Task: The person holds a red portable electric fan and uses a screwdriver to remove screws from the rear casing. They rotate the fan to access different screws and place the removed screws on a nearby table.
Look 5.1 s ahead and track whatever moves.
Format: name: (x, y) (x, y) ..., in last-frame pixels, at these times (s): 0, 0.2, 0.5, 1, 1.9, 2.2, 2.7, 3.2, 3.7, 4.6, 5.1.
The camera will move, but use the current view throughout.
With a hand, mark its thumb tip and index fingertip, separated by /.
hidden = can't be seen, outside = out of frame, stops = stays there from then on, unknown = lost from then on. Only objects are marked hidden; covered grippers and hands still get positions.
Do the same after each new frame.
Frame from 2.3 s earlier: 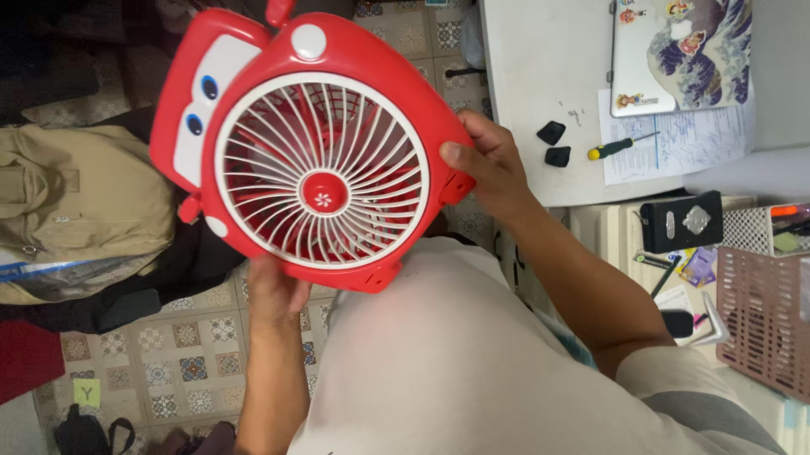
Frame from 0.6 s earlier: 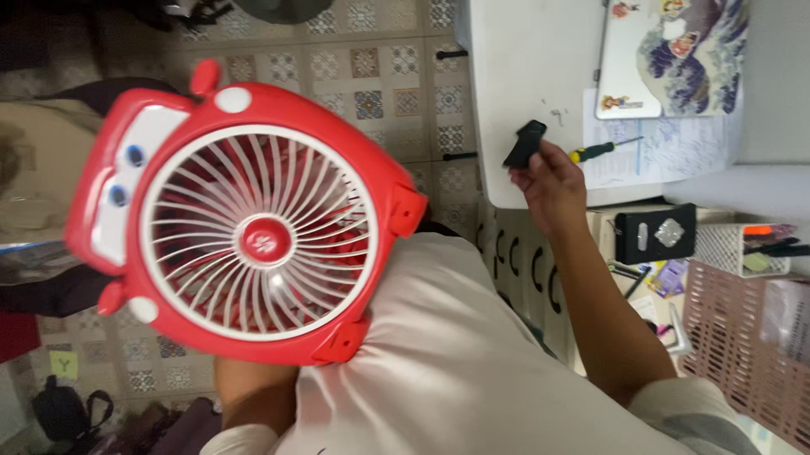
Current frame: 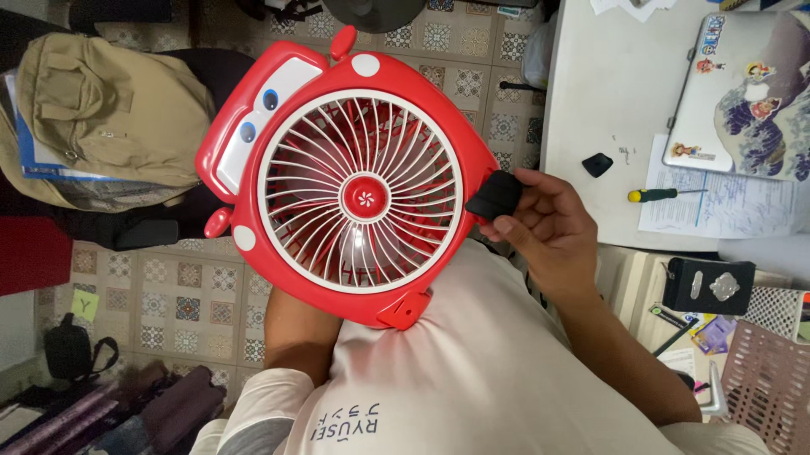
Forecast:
red car-shaped portable fan: (354, 187) (351, 187) (353, 182) (362, 176) (336, 193) (350, 168) (329, 184) (323, 181) (394, 177) (376, 179) (337, 207)
black wheel-shaped fan foot: (495, 196) (497, 196) (496, 192) (401, 292) (399, 262) (443, 237) (451, 235) (459, 257) (477, 268) (437, 298) (404, 314)
black wheel-shaped fan foot: (597, 164) (597, 164) (597, 164) (597, 164) (597, 164) (597, 164) (597, 164) (596, 147) (606, 155) (512, 183) (466, 179)
left hand: (244, 146)/(307, 99) (237, 148)/(300, 98) (241, 148)/(306, 100) (254, 147)/(317, 103) (266, 184)/(326, 145) (279, 173)/(342, 140) (314, 164)/(374, 141) (318, 159)/(377, 141) (299, 141)/(362, 120) (292, 123)/(360, 112) (196, 78)/(288, 84)
right hand: (503, 219)/(516, 172) (510, 215)/(522, 168) (516, 216)/(525, 164) (456, 310)/(447, 268) (442, 282)/(432, 245) (463, 251)/(451, 223) (437, 278)/(435, 246) (574, 154)/(600, 134) (601, 160)/(602, 160) (538, 156)/(545, 146) (491, 153)/(471, 133)

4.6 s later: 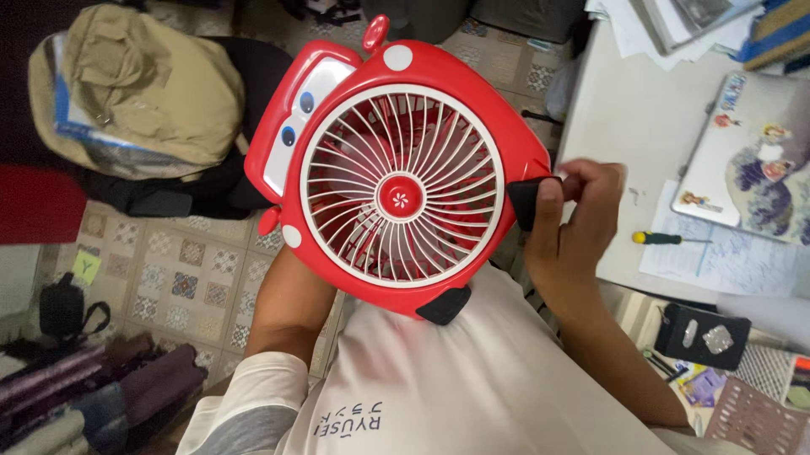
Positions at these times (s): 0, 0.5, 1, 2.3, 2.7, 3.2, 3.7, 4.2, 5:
red car-shaped portable fan: (395, 183) (355, 206) (353, 202) (359, 190) (365, 187) (361, 186) (336, 184) (360, 192) (426, 147)
black wheel-shaped fan foot: (443, 305) (431, 314) (426, 307) (432, 300) (441, 294) (438, 296) (426, 296) (446, 300) (441, 275)
black wheel-shaped fan foot: (528, 201) (483, 192) (476, 184) (489, 175) (491, 161) (493, 164) (472, 162) (493, 167) (554, 172)
left hand: (320, 121)/(387, 117) (236, 70)/(321, 83) (316, 111)/(322, 86) (330, 103)/(317, 83) (330, 98)/(318, 84) (326, 98)/(315, 76) (295, 93)/(292, 73) (324, 103)/(315, 91) (350, 209)/(385, 199)
right hand: (556, 177)/(565, 168) (510, 170)/(493, 148) (504, 163)/(496, 159) (517, 186)/(481, 179) (441, 308)/(442, 274) (523, 196)/(504, 195) (493, 192)/(472, 193) (508, 215)/(493, 207) (552, 172)/(558, 184)

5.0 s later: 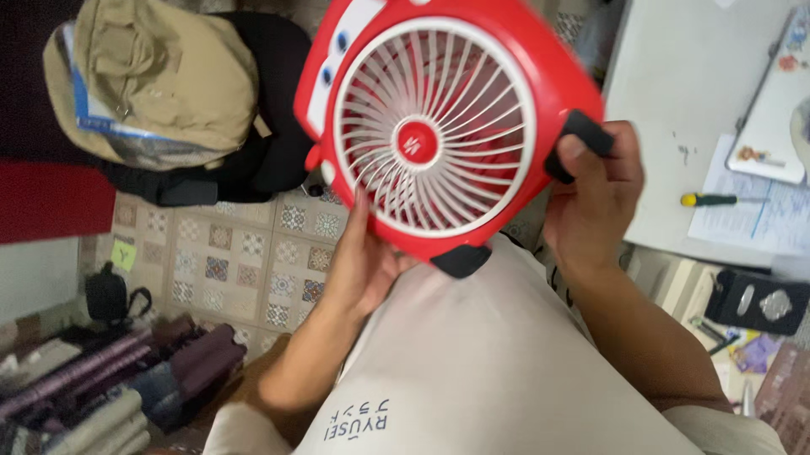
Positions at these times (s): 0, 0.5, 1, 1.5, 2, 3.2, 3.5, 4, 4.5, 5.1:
red car-shaped portable fan: (437, 126) (424, 98) (370, 126) (371, 114) (389, 127) (509, 84) (508, 79) (508, 110) (512, 107) (512, 96)
black wheel-shaped fan foot: (578, 142) (456, 242) hidden hidden hidden hidden hidden hidden hidden hidden
green and yellow screwdriver: (716, 200) (716, 200) (716, 200) (716, 200) (716, 200) (716, 200) (716, 200) (773, 151) outside outside
left hand: (363, 198)/(398, 184) (375, 121)/(420, 93) (372, 97)/(421, 69) (374, 108)/(418, 85) (336, 111)/(381, 94) (567, 45)/(617, 41) (580, 49)/(645, 44) (554, 65)/(592, 57) (555, 72)/(600, 63) (558, 69)/(599, 53)
right hand: (576, 142)/(583, 154) (426, 230)/(474, 185) (399, 281)/(406, 262) (400, 333)/(403, 316) (742, 215)/(756, 206) (704, 116)/(712, 109) (705, 112)/(708, 107) (748, 157)/(746, 139) outside (731, 32)/(759, 12)

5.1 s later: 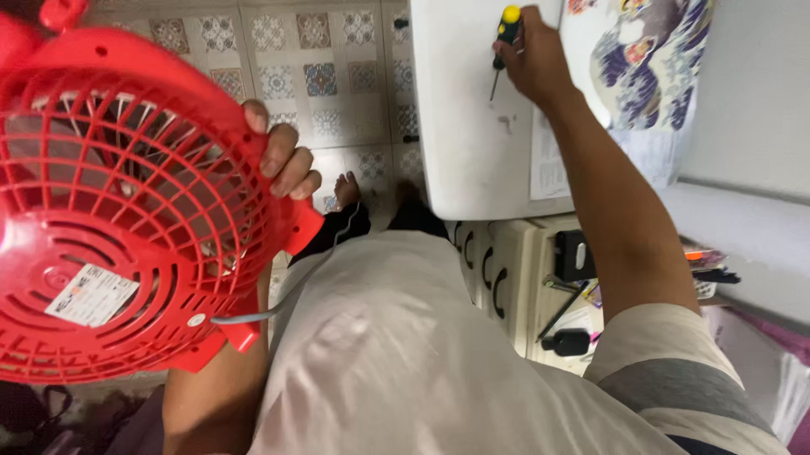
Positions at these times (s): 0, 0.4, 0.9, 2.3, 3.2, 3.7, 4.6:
red car-shaped portable fan: (127, 209) (132, 221) (127, 231) (138, 248) (132, 265) (130, 265) (90, 298)
green and yellow screwdriver: (504, 44) (499, 40) (493, 42) (538, 153) (460, 153) (419, 224) (357, 218)
small metal screw: (481, 109) (481, 109) (481, 103) (303, 276) (221, 319) hidden hidden
left hand: (212, 153)/(255, 132) (210, 158)/(248, 139) (210, 168)/(251, 142) (196, 186)/(253, 144) (181, 192)/(220, 154) (170, 196)/(206, 157) (91, 284)/(125, 240)
right hand: (496, 44)/(513, 24) (493, 40)/(510, 19) (486, 43)/(505, 22) (516, 220)/(545, 145) (386, 220)/(415, 167) (345, 303)/(319, 289) (275, 339)/(220, 305)

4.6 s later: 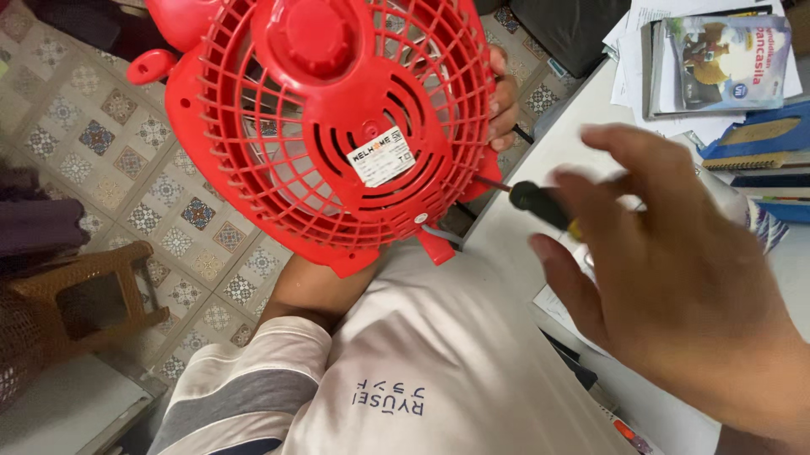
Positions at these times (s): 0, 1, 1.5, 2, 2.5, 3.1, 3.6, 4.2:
red car-shaped portable fan: (335, 114) (197, 103) (128, 76) (141, 69) (128, 75) stops
green and yellow screwdriver: (542, 205) (345, 135) (295, 112) (301, 107) (303, 102) (291, 126) stops
left hand: (343, 104)/(408, 93) (266, 53)/(337, 36) (184, 26)/(278, 4) (214, 13)/outside (202, 17)/outside (196, 19)/(285, 11) (189, 22)/(280, 20) (184, 17)/(283, 10)
right hand: (549, 248)/(564, 196) (361, 137)/(355, 40) (322, 122)/(329, 61) (327, 111)/(338, 43) (347, 143)/(314, 127) (325, 158)/(303, 100) (334, 159)/(289, 78) (334, 168)/(283, 82)

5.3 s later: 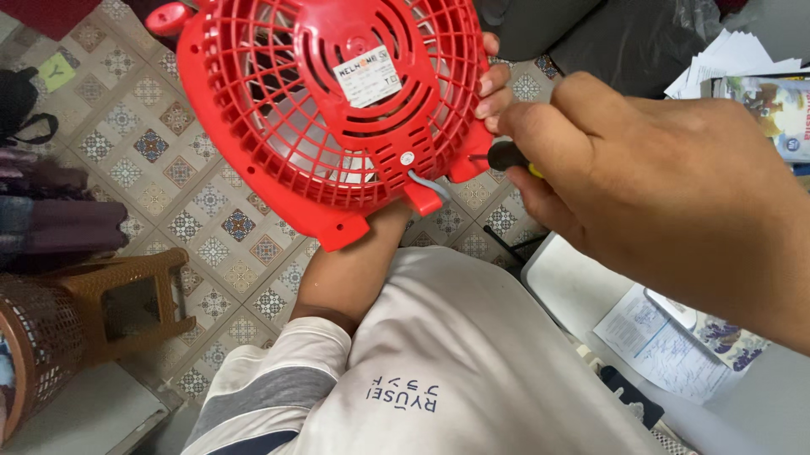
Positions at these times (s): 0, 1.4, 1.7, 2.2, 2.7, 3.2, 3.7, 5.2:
red car-shaped portable fan: (335, 88) (359, 78) (392, 99) (483, 126) (539, 130) (486, 109) (492, 87) (587, 90)
green and yellow screwdriver: (509, 155) (584, 143) (635, 125) (632, 177) (629, 214) (611, 227) (692, 286) (619, 305)
left hand: (410, 43)/(496, 48) (434, 57)/(497, 72) (448, 98)/(532, 128) (474, 143)/(563, 156) (436, 174)/(482, 131) (416, 194)/(426, 124) (434, 180)/(444, 127) (527, 165)/(539, 113)
right hand: (532, 187)/(524, 125) (585, 156)/(633, 141) (639, 49)/(639, 50) (592, 61)/(553, 53) (645, 79)/(610, 90) (645, 213)/(627, 217) (711, 290)/(716, 291) (632, 320)/(625, 322)

